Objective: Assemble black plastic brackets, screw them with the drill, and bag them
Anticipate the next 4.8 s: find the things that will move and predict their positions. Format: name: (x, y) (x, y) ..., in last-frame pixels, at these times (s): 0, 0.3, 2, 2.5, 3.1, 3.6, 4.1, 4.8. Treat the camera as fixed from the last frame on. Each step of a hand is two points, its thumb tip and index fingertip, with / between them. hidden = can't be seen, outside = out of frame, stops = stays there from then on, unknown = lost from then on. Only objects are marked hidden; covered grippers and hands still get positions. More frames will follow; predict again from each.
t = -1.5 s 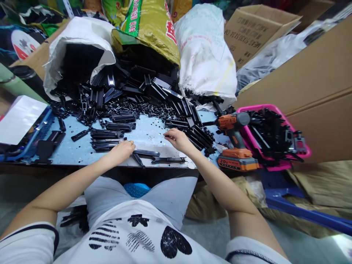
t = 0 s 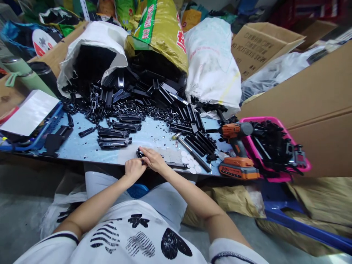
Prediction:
orange cordless drill: (238, 147) (238, 147) hidden (233, 141) (130, 99) (113, 100) (107, 111) (88, 133)
black hinged bracket: (144, 155) (142, 154) (109, 156) (109, 156) hidden hidden hidden hidden
left hand: (145, 162)/(142, 163) (145, 162)/(141, 164) (135, 149)/(127, 134) (143, 132)/(135, 122) (146, 132)/(137, 121) (145, 132)/(136, 121) (141, 143)/(132, 131) (138, 154)/(131, 138)

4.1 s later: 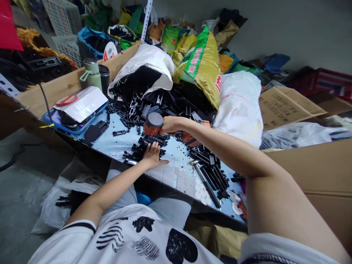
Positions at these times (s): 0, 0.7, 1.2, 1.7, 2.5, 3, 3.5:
orange cordless drill: (163, 128) (149, 140) (137, 147) (161, 141) (193, 134) (189, 142) (182, 147)
left hand: (169, 159)/(160, 145) (165, 168)/(159, 151) (165, 167)/(160, 151) (149, 172)/(151, 154) (149, 170)/(151, 153) stops
right hand: (162, 135)/(163, 134) (151, 150)/(153, 148) (141, 156)/(140, 152) unknown

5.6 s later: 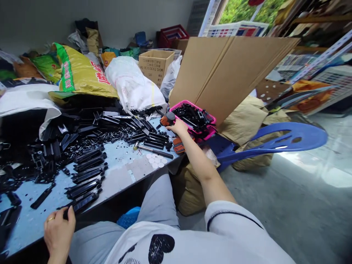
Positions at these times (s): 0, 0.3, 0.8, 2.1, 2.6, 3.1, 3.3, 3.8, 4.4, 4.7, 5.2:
bunch of assembled black brackets: (87, 176) (87, 176) (90, 181) outside outside outside outside hidden hidden hidden hidden
black plastic channel piece: hidden hidden hidden hidden hidden hidden hidden hidden (66, 150) (116, 168) (113, 177)
flat black plastic link: hidden hidden hidden hidden hidden hidden hidden (6, 206) (66, 196) (90, 192) (100, 182)
left hand: (72, 207)/(68, 206) (66, 212)/(63, 213) (69, 221)/(74, 222) outside outside outside outside (8, 191)/(14, 191) (85, 195)/(94, 188) (92, 194)/(94, 190) (101, 181)/(102, 174)
right hand: (167, 125)/(176, 118) (120, 143)/(120, 138) (87, 162)/(82, 158) outside outside outside outside (81, 199)/(79, 200) (69, 150)/(70, 149) (117, 165)/(121, 165) (107, 173)/(103, 167)

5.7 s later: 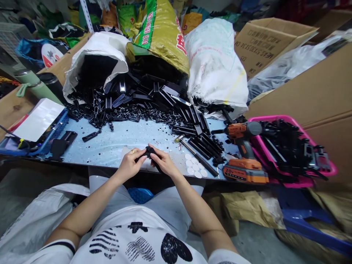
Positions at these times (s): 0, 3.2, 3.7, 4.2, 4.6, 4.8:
black plastic channel piece: (155, 158) (143, 161) (142, 160) (142, 159) (144, 155) (145, 156)
left hand: (146, 157)/(148, 150) (144, 164)/(144, 150) (142, 161)/(145, 149) (143, 164)/(144, 151) (145, 157)/(146, 154) (147, 159)/(149, 154)
right hand: (152, 155)/(148, 144) (203, 77)/(206, 75) (201, 88)/(210, 86) (203, 113)/(210, 113) (194, 124)/(198, 120) (182, 142)/(177, 132)

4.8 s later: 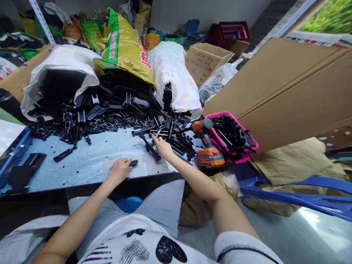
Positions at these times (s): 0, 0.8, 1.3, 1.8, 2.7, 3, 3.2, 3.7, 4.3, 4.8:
black plastic channel piece: (128, 164) (122, 167) (123, 168) (120, 170) (124, 165) (124, 165) (124, 166) (124, 167) (127, 168) (129, 176)
long black plastic arm: (151, 147) (140, 163) (143, 171) (143, 168) (141, 162) (141, 162) (141, 162) (146, 165) (144, 167) (139, 174)
left hand: (130, 166)/(131, 161) (126, 167)/(128, 163) (135, 168)/(136, 162) (135, 174)/(132, 165) (127, 127)/(128, 128) (112, 143)/(112, 142) (105, 167)/(106, 166) (112, 168)/(113, 168) (136, 175)/(132, 161) (128, 170)/(122, 172)
right hand: (159, 144)/(154, 136) (145, 160)/(146, 156) (143, 175)/(146, 171) (141, 170)/(142, 168) (132, 126)/(130, 125) (130, 128)/(127, 125) (129, 141)/(129, 137) (135, 160)/(135, 157) (138, 172)/(134, 162) (140, 177)/(148, 172)

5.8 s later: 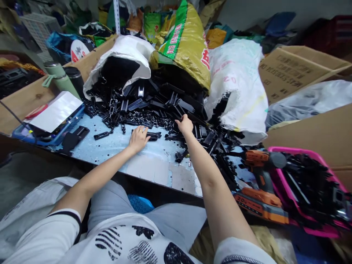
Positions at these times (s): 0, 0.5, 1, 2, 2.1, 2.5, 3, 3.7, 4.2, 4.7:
black plastic channel piece: (179, 114) (152, 162) (159, 165) (159, 165) (157, 163) (148, 167) (145, 165) stops
flat black plastic link: (102, 135) (109, 137) (147, 158) (151, 162) (150, 161) hidden hidden hidden hidden hidden
long black plastic arm: (182, 154) (182, 154) (182, 154) (182, 154) (182, 154) (185, 155) (168, 179) (171, 174) stops
left hand: (146, 135)/(145, 128) (112, 140)/(110, 136) (146, 161)/(150, 154) (153, 163)/(158, 155) (150, 163)/(154, 155) (148, 167)/(155, 165) (156, 175)/(159, 167) (157, 177)/(158, 161) (157, 175)/(157, 163) (159, 179)/(156, 166)
right hand: (177, 119)/(181, 119) (154, 168)/(155, 159) (157, 157)/(157, 149) (155, 168)/(157, 153) (155, 166)/(156, 153) (185, 156)/(181, 155) (162, 182)/(165, 179) (162, 176)/(167, 174) stops

